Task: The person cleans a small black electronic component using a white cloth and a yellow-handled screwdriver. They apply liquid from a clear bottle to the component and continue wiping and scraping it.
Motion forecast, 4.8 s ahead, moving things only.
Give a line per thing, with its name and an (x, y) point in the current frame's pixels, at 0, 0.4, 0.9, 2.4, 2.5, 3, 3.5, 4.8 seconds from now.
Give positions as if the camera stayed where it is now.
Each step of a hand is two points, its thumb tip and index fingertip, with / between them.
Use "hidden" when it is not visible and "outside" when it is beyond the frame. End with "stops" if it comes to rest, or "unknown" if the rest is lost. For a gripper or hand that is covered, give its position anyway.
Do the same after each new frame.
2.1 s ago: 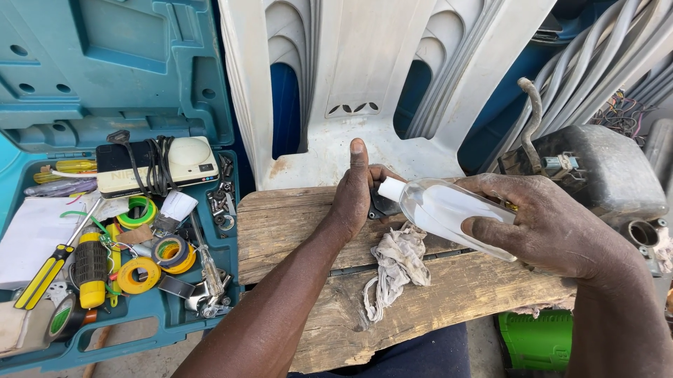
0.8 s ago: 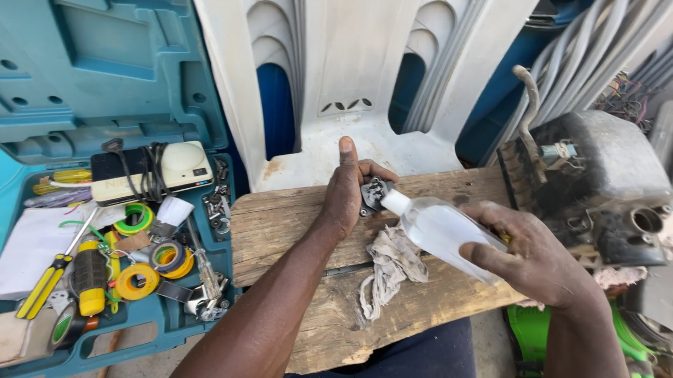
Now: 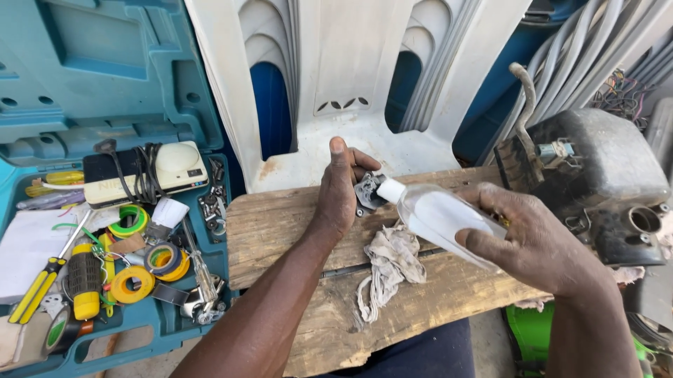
clear plastic bottle with white cap: (440, 218) (442, 227) (445, 219) (444, 204) (433, 202) (422, 185) (393, 145) (372, 144)
white cloth rag: (391, 265) (391, 265) (391, 265) (391, 265) (391, 265) (391, 265) (391, 265) (420, 282)
right hand: (458, 232)/(446, 207) (462, 243)/(451, 221) (461, 232)/(454, 212) (451, 199)/(464, 171) (438, 184)/(457, 163) (435, 157)/(464, 124) (407, 111)/(448, 97) (429, 253)/(442, 268)

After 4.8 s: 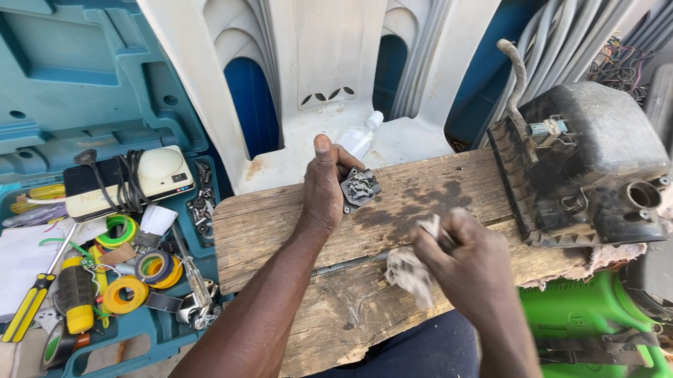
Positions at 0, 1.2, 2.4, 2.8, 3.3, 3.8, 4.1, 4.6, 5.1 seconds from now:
small black electronic component: (360, 188) (359, 195) (368, 183) (370, 188) (379, 188) (383, 183) (378, 187) (384, 181) (390, 201)
white cloth rag: (412, 268) (365, 226) (387, 216) (390, 215) (396, 213) (411, 203) (408, 213) (391, 218) (418, 214)
left hand: (322, 146)/(362, 170) (326, 146)/(372, 173) (336, 139)/(383, 161) (341, 145)/(383, 171) (350, 140)/(389, 168) (350, 132)/(389, 162) (352, 134)/(384, 159) (349, 136)/(377, 167) (377, 144)/(398, 182)
right hand: (420, 238)/(434, 252) (367, 183)/(373, 179) (384, 174)/(394, 173) (390, 187)/(401, 191) (400, 183)/(404, 182) (419, 162)/(417, 166) (404, 177)/(404, 176) (396, 190)/(397, 191) (421, 193)/(423, 180)

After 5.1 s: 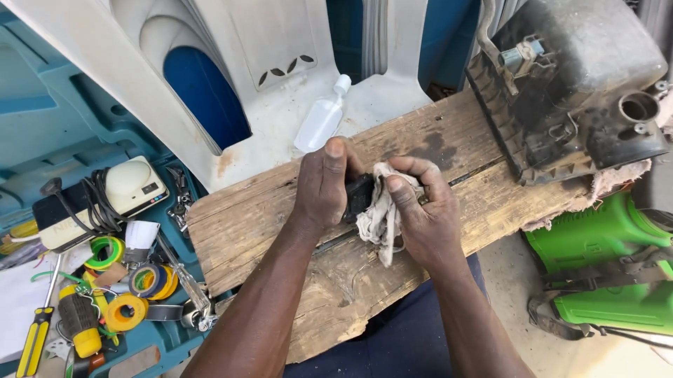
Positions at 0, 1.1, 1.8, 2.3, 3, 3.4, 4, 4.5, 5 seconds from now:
small black electronic component: (359, 195) (359, 208) (344, 185) (338, 185) (350, 164) (348, 164) (344, 168) stops
white cloth rag: (381, 213) (377, 238) (350, 228) (339, 225) (340, 221) (340, 221) (343, 223) (342, 221) (352, 212)
left hand: (329, 139)/(365, 171) (338, 143)/(373, 162) (278, 134)/(338, 138) (286, 130)/(341, 140) (298, 126)/(333, 137) (295, 128)/(324, 138) (289, 126)/(325, 136) (286, 129)/(325, 138) (283, 125)/(324, 134)
right hand: (390, 181)/(392, 165) (358, 198)/(356, 188) (364, 205)/(369, 197) (357, 177)/(357, 173) (341, 188)/(346, 179) (339, 188)/(344, 184) (350, 194)/(352, 184) (343, 188)/(340, 180) (376, 186)/(376, 175)

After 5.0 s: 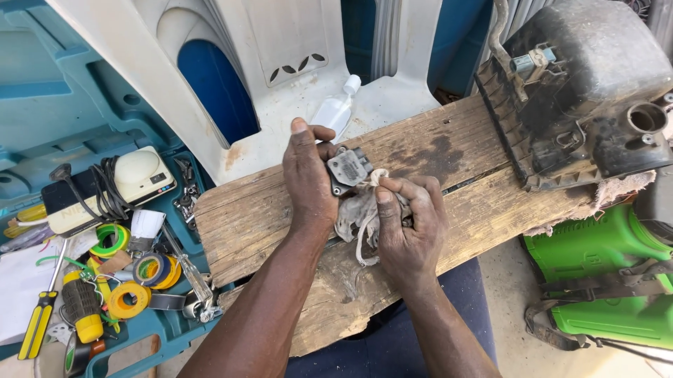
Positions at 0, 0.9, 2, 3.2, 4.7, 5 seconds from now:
small black electronic component: (349, 170) (349, 189) (346, 200) (337, 173) (354, 177) (339, 176)
white cloth rag: (359, 214) (367, 223) (363, 228) (358, 224) (355, 219) (350, 227)
left hand: (293, 125)/(332, 136) (312, 119)/(352, 167) (299, 123)/(331, 156) (281, 129)/(352, 160) (311, 130)/(372, 165) (287, 124)/(356, 161)
right hand: (384, 189)/(384, 178) (393, 190)/(388, 176) (373, 202)/(376, 179) (381, 197)/(382, 182) (376, 198)/(387, 180) (371, 206)/(372, 194)

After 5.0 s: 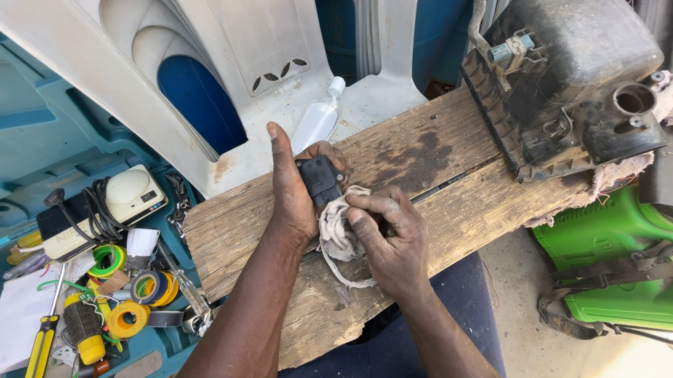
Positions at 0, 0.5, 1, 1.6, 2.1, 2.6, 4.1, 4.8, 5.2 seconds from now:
small black electronic component: (320, 180) (327, 182) (329, 185) (335, 189) (336, 189) (341, 189) stops
white cloth rag: (339, 229) (351, 229) (351, 229) (351, 229) (351, 229) (351, 229) (351, 229) (352, 232) (353, 234)
small yellow screwdriver with red end cap: hidden hidden (394, 221) (410, 225) (424, 228) (423, 229) (432, 239) (420, 233) (420, 232)
left hand: (262, 131)/(336, 163) (282, 129)/(341, 166) (284, 131)/(345, 168) (298, 131)/(353, 177) (302, 131)/(356, 173) (305, 132)/(358, 175) (297, 135)/(355, 174) (312, 141)/(359, 182) (309, 139)/(361, 179)
right hand: (352, 208)/(353, 196) (389, 224)/(384, 185) (367, 208)/(366, 196) (395, 225)/(393, 210) (408, 235)/(400, 202) (402, 221)/(391, 210) (412, 225)/(398, 220) (391, 219)/(382, 208) (400, 219)/(391, 207)

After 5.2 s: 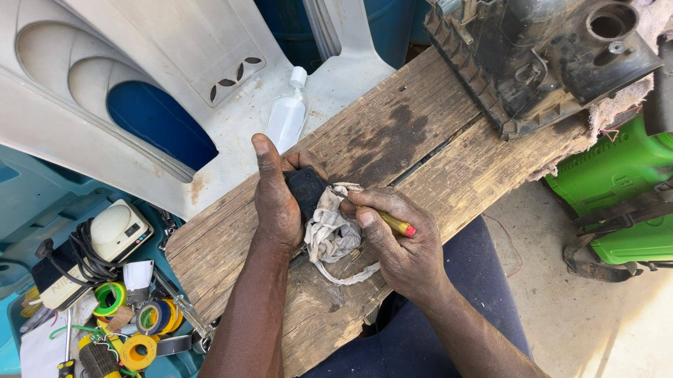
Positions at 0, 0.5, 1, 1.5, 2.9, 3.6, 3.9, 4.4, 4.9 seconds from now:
small black electronic component: (306, 191) (309, 193) (302, 191) (290, 188) (305, 186) (314, 170) (316, 176) (314, 185) (320, 186)
white cloth rag: (332, 229) (336, 230) (327, 229) (317, 208) (323, 211) (322, 208) (321, 213) (343, 208) (340, 207)
small yellow screwdriver with red end cap: (387, 218) (401, 217) (369, 236) (345, 232) (349, 211) (352, 214) (354, 228) (383, 219) (378, 219)
left hand: (257, 144)/(325, 172) (249, 149)/(328, 181) (250, 148)/(326, 178) (235, 146)/(306, 177) (251, 148)/(325, 158) (267, 151)/(316, 155) (267, 138)/(321, 162) (259, 152)/(326, 159) (269, 151)/(333, 163)
right hand: (363, 209)/(353, 197) (373, 210)/(355, 200) (345, 225)/(336, 203) (313, 236)/(322, 198) (314, 199)/(315, 180) (312, 195)/(328, 190) (321, 202)/(332, 196) (363, 190)/(372, 188) (356, 192)/(364, 186)

